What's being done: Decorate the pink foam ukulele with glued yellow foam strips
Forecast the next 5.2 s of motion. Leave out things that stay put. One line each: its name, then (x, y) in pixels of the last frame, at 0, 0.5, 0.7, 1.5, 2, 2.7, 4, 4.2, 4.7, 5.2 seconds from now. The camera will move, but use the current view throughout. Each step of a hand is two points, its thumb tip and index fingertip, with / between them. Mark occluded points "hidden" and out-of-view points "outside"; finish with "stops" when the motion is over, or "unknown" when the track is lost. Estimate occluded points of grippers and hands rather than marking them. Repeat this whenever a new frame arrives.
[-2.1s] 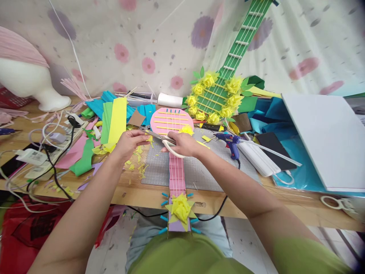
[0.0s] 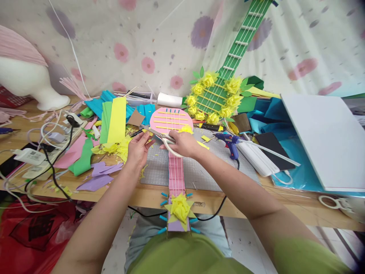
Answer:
white-handled scissors: (164, 139) (164, 140) (164, 140) (166, 124) (166, 127) (163, 139) (163, 141) (163, 141) (165, 140) (164, 136)
small stack of yellow foam pieces: (148, 133) (149, 138) (150, 138) (155, 140) (156, 137) hidden (150, 128) (150, 127) (150, 127) (144, 134)
left hand: (151, 132)/(148, 132) (151, 135)/(148, 136) (151, 136)/(148, 135) (159, 139)/(154, 139) (157, 131)/(157, 135) (166, 154)/(164, 154) (152, 127)/(163, 131) (152, 125)/(161, 130) (153, 124)/(160, 130) (144, 132)/(144, 136)
right hand: (159, 146)/(170, 142) (160, 150)/(168, 142) (161, 149)/(170, 142) (155, 139)/(164, 134) (153, 139)/(162, 134) (165, 157)/(167, 148) (157, 151)/(167, 143) (157, 150)/(167, 142) (160, 147)/(170, 142) (159, 145)/(167, 143)

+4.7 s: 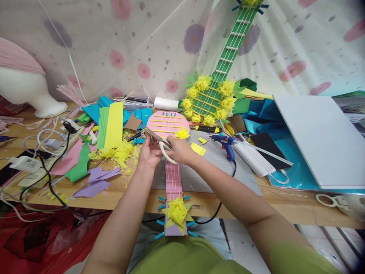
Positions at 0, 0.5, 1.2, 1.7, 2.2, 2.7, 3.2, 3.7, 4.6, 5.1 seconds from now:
small stack of yellow foam pieces: (146, 131) (140, 138) (144, 142) (145, 142) (145, 144) (145, 141) (147, 143) (148, 145) (149, 143) (143, 143)
left hand: (149, 128)/(156, 134) (140, 137)/(140, 140) (148, 141)/(143, 143) (147, 141)/(142, 142) (147, 142)/(142, 143) (147, 141)/(142, 142) (151, 144)/(146, 143) (153, 145)/(148, 143) (153, 146)/(150, 143) (146, 144)/(141, 144)
right hand: (157, 150)/(166, 145) (155, 149)/(164, 146) (158, 158)/(165, 151) (159, 155)/(169, 151) (157, 157)/(165, 149) (158, 153)/(168, 148) (161, 158)/(168, 148) (163, 159)/(170, 149) (164, 156)/(171, 147) (159, 148)/(169, 142)

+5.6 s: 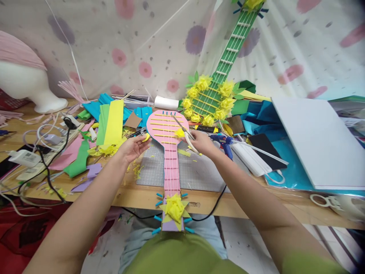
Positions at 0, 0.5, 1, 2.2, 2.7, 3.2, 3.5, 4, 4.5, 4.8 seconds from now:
white-handled scissors: (186, 133) (211, 149) (208, 149) (214, 148) stops
blue hot glue gun: (223, 141) (223, 141) (223, 141) (224, 139) (228, 139) (231, 138) (231, 138) (227, 137) stops
small stack of yellow foam pieces: (146, 138) (169, 129) (173, 128) (160, 131) (161, 129) (159, 131) stops
left hand: (146, 138)/(147, 136) (171, 128)/(167, 129) (175, 127)/(171, 129) (163, 132)/(158, 130) (164, 130)/(158, 129) (164, 133)/(158, 131) (161, 134)/(155, 129) (157, 132)/(155, 131) stops
right hand: (179, 139)/(187, 140) (207, 154)/(212, 155) (205, 154)/(209, 151) (217, 144)/(221, 147) (220, 140)/(219, 144) (221, 140)/(219, 144) (222, 141)/(220, 144) (219, 141)/(218, 144) stops

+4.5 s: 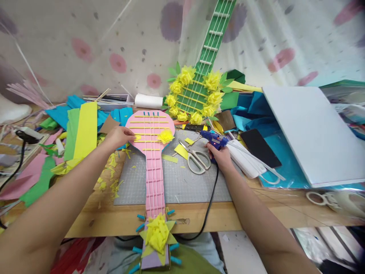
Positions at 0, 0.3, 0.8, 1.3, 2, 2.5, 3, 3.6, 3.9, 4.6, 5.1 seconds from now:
blue hot glue gun: (214, 140) (214, 140) (215, 140) (199, 134) (188, 147) (188, 148) (188, 147) (188, 147) (187, 147) (210, 135) (207, 137)
small yellow foam leaf: hidden hidden hidden (149, 133) (162, 147) (162, 147) (163, 147) (164, 147) (164, 147) (162, 145) (156, 146)
left hand: (135, 139)/(133, 138) (134, 137)/(132, 138) (134, 135)/(131, 135) (151, 133)/(149, 133) (164, 147)/(161, 147) (164, 146)/(161, 147) (164, 147)/(161, 147) (166, 147)/(163, 148) (167, 147)/(163, 147) (165, 146)/(161, 146) (158, 147)/(153, 147)
right hand: (206, 143)/(206, 146) (206, 143)/(205, 146) (207, 143)/(206, 146) (192, 138)/(192, 144) (183, 154)/(183, 152) (183, 154)/(183, 153) (182, 154)/(182, 153) (183, 153)/(183, 152) (182, 153)/(183, 152) (203, 138)/(204, 140) (205, 147)/(214, 141)

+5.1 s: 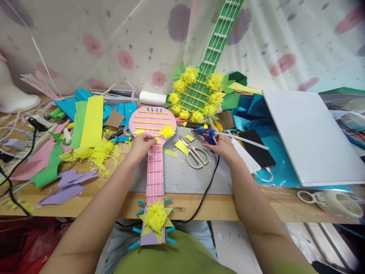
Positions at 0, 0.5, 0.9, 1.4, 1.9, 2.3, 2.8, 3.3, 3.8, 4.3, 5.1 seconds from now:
small yellow foam leaf: (158, 139) (150, 139) (145, 138) (157, 140) (163, 136) (165, 135) (165, 134) (164, 133) (164, 133) (164, 133) hidden
left hand: (160, 140)/(155, 140) (152, 141)/(145, 138) (146, 139)/(140, 139) (158, 139)/(156, 139) (165, 141)/(161, 137) (165, 139)/(162, 137) (167, 138)/(163, 136) (168, 138)/(160, 131) (169, 136)/(159, 128) (160, 140)/(162, 129) (160, 141)/(164, 131)
right hand: (204, 145)/(213, 140) (170, 139)/(169, 130) (161, 137)/(158, 135) (166, 133)/(165, 132) stops

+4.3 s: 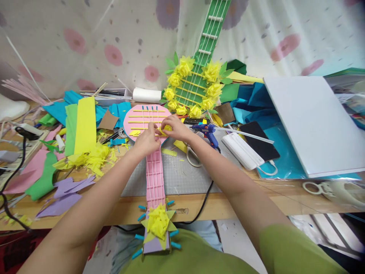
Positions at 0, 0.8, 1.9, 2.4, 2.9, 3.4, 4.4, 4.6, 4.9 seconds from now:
blue hot glue gun: (206, 130) (206, 130) (206, 130) (206, 130) (206, 131) (206, 130) (203, 131) (198, 135) (196, 136)
small yellow foam leaf: hidden hidden hidden hidden (132, 131) (141, 132) (162, 135) stops
left hand: (157, 140)/(159, 128) (157, 141)/(161, 130) (132, 135)/(127, 124) (131, 133)/(126, 133) (133, 133)/(129, 135) unknown
right hand: (163, 131)/(162, 131) (162, 130)/(161, 130) (179, 133)/(177, 132) (194, 140)/(197, 145) (206, 141)/(210, 145) (209, 136)/(216, 136) (198, 137)/(197, 141) (193, 141)/(193, 141) (191, 142)/(191, 140)

